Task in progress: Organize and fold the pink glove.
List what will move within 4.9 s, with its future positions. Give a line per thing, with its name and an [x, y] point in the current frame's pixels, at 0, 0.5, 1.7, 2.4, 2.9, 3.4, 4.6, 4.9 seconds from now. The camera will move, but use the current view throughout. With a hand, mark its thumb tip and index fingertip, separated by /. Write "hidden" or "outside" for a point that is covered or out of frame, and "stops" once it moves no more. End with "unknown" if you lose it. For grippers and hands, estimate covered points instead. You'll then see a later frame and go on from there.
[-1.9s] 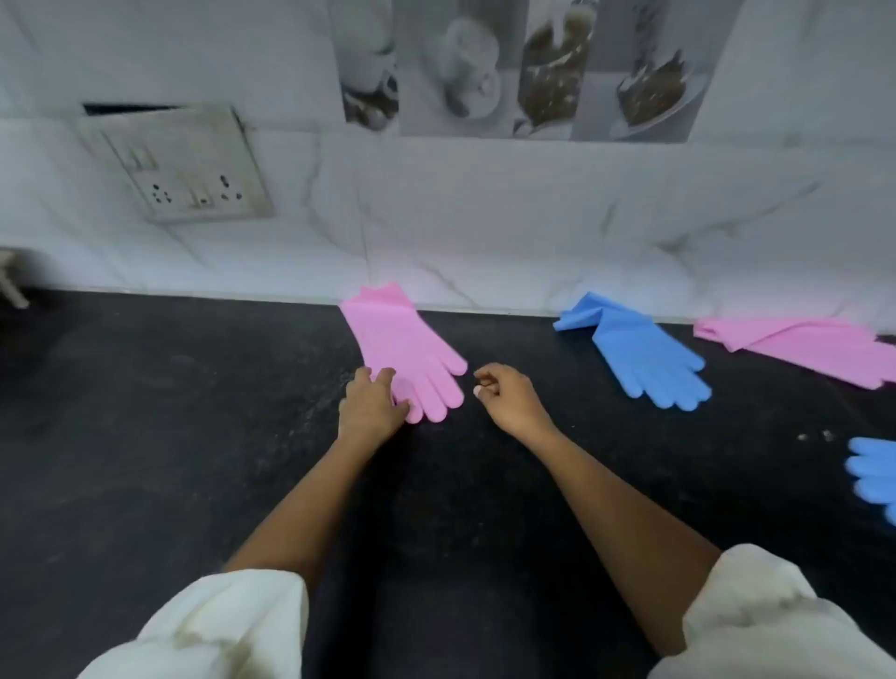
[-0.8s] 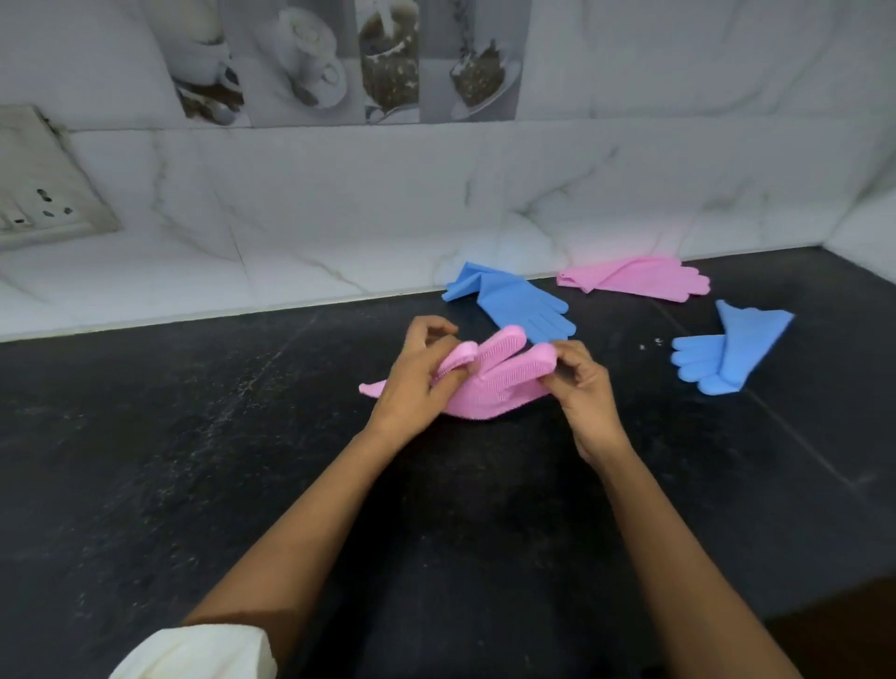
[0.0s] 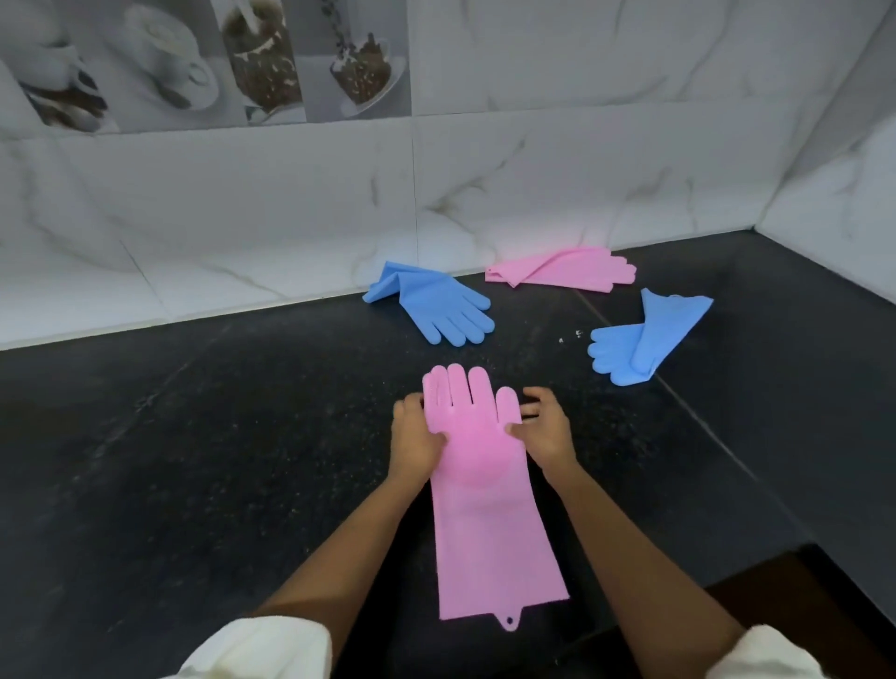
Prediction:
pink rubber glove: [486, 497] [467, 525] [467, 525] [467, 525] [467, 525] [467, 525] hidden hidden
pink rubber glove: [563, 269] [563, 269] [592, 265] [530, 410] [492, 488] [484, 485] [492, 492] [494, 492]
left hand: [442, 429]/[420, 394] [507, 355]/[505, 340] [554, 300]/[559, 289] [497, 431]/[520, 375] [461, 436]/[447, 448] [433, 445]/[405, 406] [449, 492]/[435, 485] [438, 490]/[461, 478]
right hand: [508, 430]/[523, 395] [558, 347]/[560, 336] [608, 276]/[614, 265] [563, 354]/[562, 354] [502, 429]/[517, 394] [503, 423]/[514, 396] [528, 486]/[535, 473] [550, 485]/[520, 484]

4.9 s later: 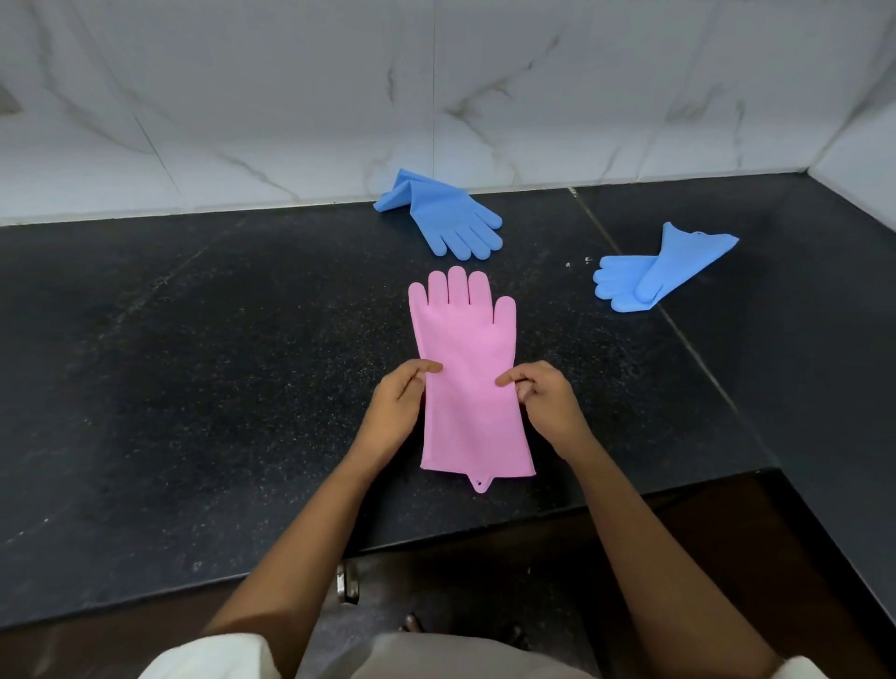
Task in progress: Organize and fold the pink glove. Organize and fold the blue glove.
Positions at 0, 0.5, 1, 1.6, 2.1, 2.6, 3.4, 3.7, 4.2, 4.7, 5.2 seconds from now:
pink rubber glove: hidden [470, 339] [461, 331] [570, 325] [792, 365] [775, 361] stops
pink rubber glove: [470, 381] [460, 295] [457, 278] [561, 262] [768, 312] [749, 314] stops
blue rubber glove: [662, 269] [662, 269] [662, 269] [662, 269] [662, 269] [653, 268] [568, 272] [523, 295] [473, 401] stops
left hand: [421, 379]/[444, 371] [430, 337]/[436, 341] [427, 329]/[408, 317] [554, 305]/[533, 283] [775, 359]/[722, 319] [661, 298]/[634, 277] [527, 256]/[536, 245] [471, 265]/[484, 260] [399, 296]/[425, 280] [444, 231]/[424, 220] [448, 202]/[456, 196]
right hand: [529, 389]/[500, 386] [510, 344]/[501, 345] [501, 335]/[518, 329] [593, 311]/[605, 307] [809, 357]/[826, 352] [749, 275]/[749, 251] [632, 276]/[630, 252] [544, 312]/[550, 298] [455, 314]/[467, 327] [480, 236]/[499, 232] [475, 234]/[489, 250]

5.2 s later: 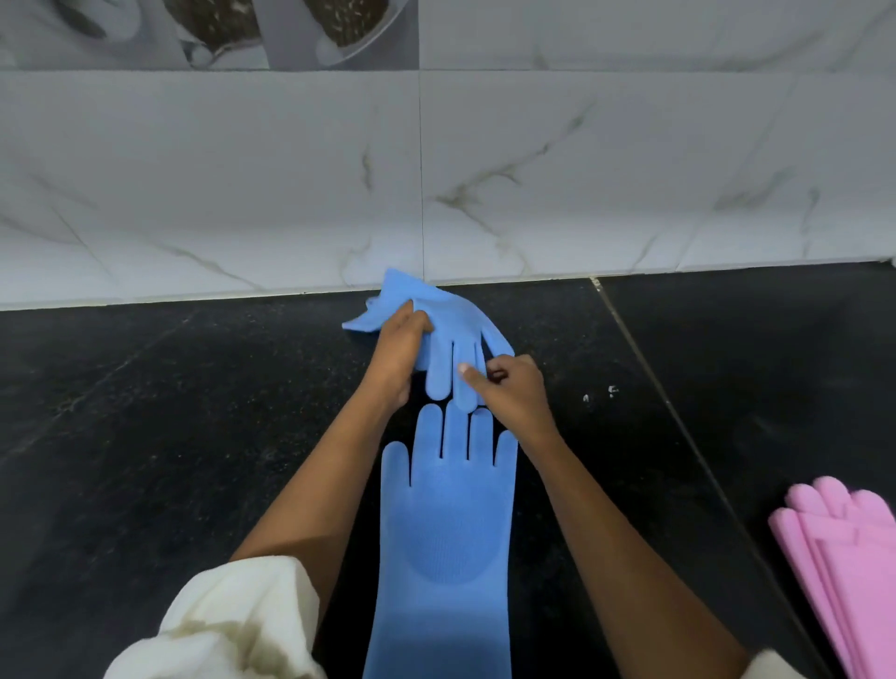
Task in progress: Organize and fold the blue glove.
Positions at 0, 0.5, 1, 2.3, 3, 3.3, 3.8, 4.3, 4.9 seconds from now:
blue rubber glove: [445, 553] [445, 553] [445, 553] hidden hidden hidden [457, 470] [472, 478] [853, 552]
blue rubber glove: [445, 325] [427, 450] [457, 542] [452, 564] [446, 568] [447, 563] [454, 413] [465, 415] [850, 447]
left hand: [428, 326]/[438, 320] [435, 409]/[455, 410] [337, 384]/[414, 429] [404, 539]/[382, 495] [368, 573]/[391, 572] [392, 596]/[411, 589] [387, 506]/[384, 496] [455, 477]/[431, 461] outside/[854, 524]
right hand: [463, 367]/[479, 388] [473, 444]/[453, 390] [478, 502]/[487, 491] [488, 572]/[510, 585] [517, 612]/[487, 587] [499, 609]/[478, 590] [493, 515]/[503, 539] [512, 499]/[516, 510] outside

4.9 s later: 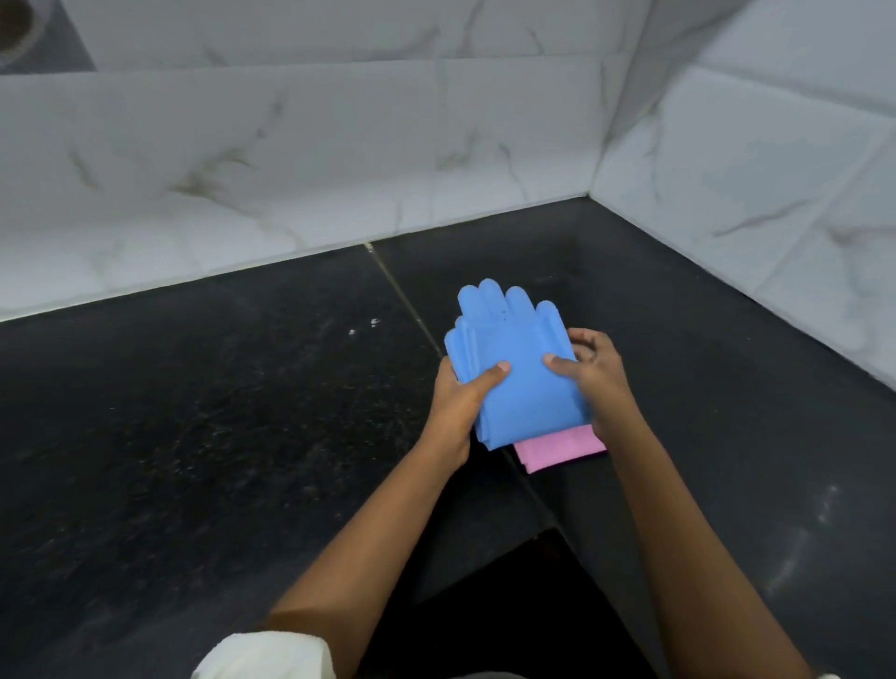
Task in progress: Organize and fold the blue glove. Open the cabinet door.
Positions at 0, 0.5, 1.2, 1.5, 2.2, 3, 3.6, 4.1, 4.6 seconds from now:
pink rubber glove: [557, 447] [557, 447] [338, 549] outside outside outside stops
blue rubber glove: [521, 378] [545, 402] [336, 472] outside outside outside outside hidden hidden
blue rubber glove: [497, 305] [527, 341] [335, 379] [13, 499] outside outside outside hidden hidden
wooden cabinet door: [403, 656] [403, 656] [403, 656] [403, 656] [403, 656] outside outside outside outside
left hand: [514, 370]/[489, 350] [529, 386]/[489, 385] [284, 458]/[275, 438] outside outside outside outside outside outside
right hand: [546, 361]/[565, 341] [569, 382]/[600, 376] [339, 451]/[362, 431] outside/[37, 571] outside outside outside outside outside

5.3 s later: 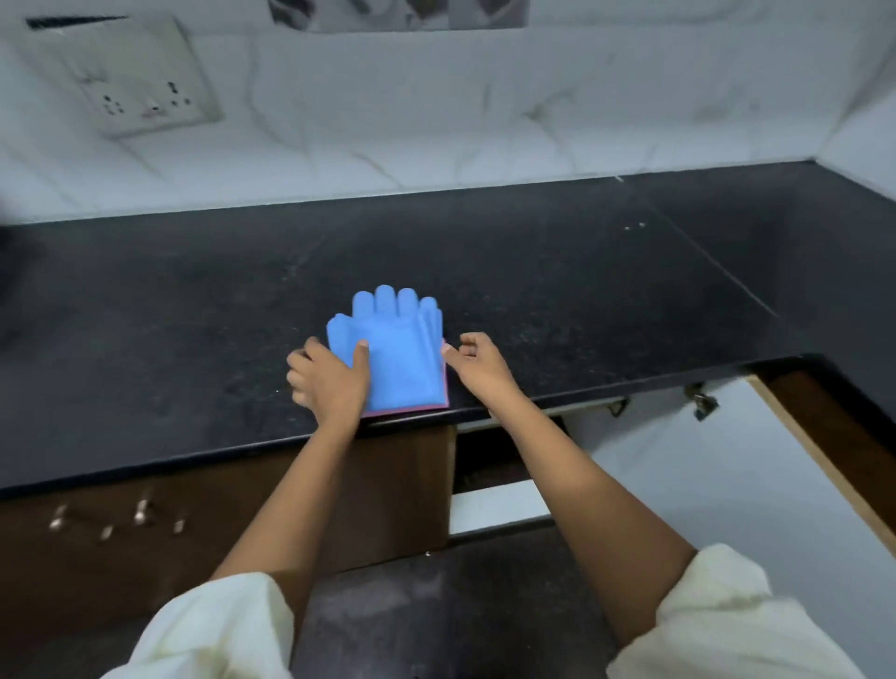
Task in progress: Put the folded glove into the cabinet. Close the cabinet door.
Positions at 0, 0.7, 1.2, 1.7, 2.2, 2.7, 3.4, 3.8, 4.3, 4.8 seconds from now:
pink rubber glove: [420, 407] [399, 321] [617, 449] [570, 436] [545, 429] [582, 441] [582, 441] [582, 441] [582, 441] hidden
blue rubber glove: [395, 357] [444, 382] [665, 520] [578, 479] [535, 397] [556, 406] [556, 406] [556, 406] [556, 406] hidden
blue rubber glove: [388, 302] [447, 312] [650, 435] [569, 428] [530, 367] [543, 379] hidden hidden hidden hidden
wooden cabinet door: [749, 511] [749, 511] [749, 511] [749, 511] [749, 511] [749, 511] [787, 560] [754, 563] [639, 524] [604, 449]
left hand: [362, 346]/[314, 347] [443, 360]/[426, 338] [641, 490]/[616, 460] [560, 455]/[553, 445] [527, 392]/[506, 389] [553, 431]/[536, 411] [805, 646]/[785, 611] outside/[810, 635] [637, 603]/[615, 533] [481, 436]/[486, 382]
right hand: [441, 347]/[458, 342] [467, 381]/[476, 357] [685, 518]/[676, 477] [591, 464]/[591, 449] [553, 390]/[554, 392] [589, 418]/[586, 417] outside outside [625, 648]/[611, 635] [492, 490]/[483, 462]

